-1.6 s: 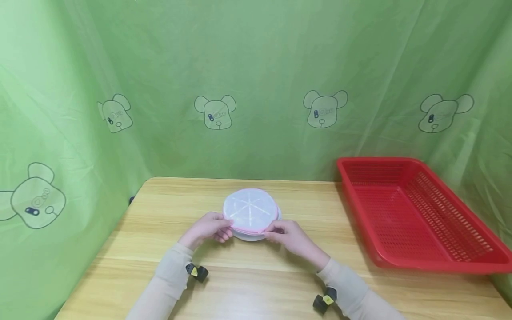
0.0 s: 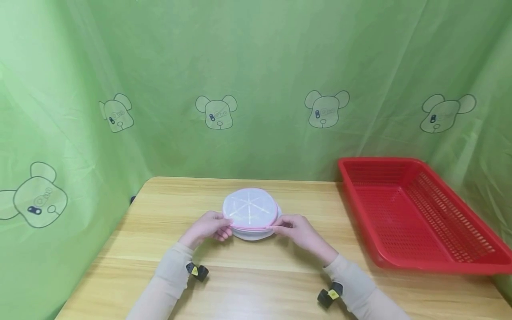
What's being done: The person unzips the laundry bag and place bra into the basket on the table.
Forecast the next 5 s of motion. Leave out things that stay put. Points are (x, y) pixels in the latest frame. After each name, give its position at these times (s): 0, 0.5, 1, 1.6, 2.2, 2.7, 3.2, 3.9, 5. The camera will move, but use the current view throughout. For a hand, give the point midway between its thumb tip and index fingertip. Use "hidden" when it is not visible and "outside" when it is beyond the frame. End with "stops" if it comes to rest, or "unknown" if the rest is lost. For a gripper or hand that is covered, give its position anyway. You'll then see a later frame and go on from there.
right hand: (284, 228) (286, 227) (285, 228) (280, 233) (277, 237) (277, 236) (280, 234) (283, 231) (287, 228)

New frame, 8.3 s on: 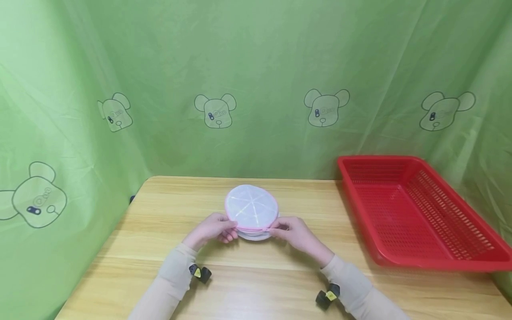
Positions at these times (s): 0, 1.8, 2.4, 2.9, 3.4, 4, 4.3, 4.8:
right hand: (281, 231) (288, 224) (290, 222) (287, 226) (283, 229) stops

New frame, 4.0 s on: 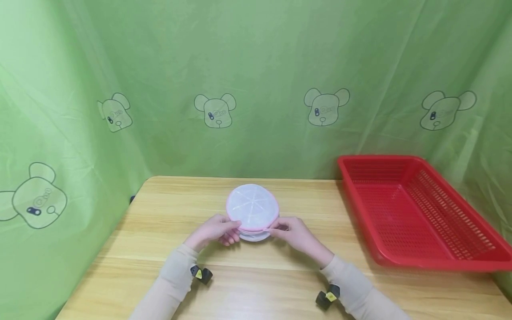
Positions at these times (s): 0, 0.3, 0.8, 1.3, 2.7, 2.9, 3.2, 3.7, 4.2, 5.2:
right hand: (281, 231) (280, 231) (281, 230) (283, 228) (289, 223) (290, 223) (291, 222) (291, 222) (288, 225) (279, 231)

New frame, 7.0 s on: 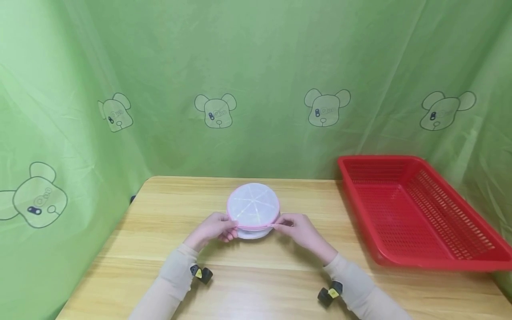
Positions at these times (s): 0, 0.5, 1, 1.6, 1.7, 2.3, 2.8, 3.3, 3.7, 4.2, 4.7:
right hand: (286, 227) (288, 225) (290, 223) (293, 220) (294, 219) (294, 220) (290, 224) (283, 229) stops

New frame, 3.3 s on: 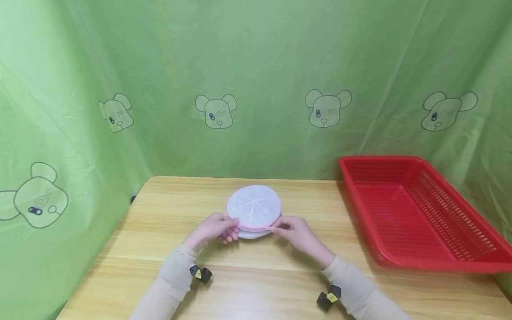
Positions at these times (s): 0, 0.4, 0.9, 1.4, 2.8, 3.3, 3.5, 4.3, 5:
right hand: (284, 230) (280, 231) (280, 233) (281, 232) (288, 224) (291, 223) (292, 222) (292, 222) (285, 227)

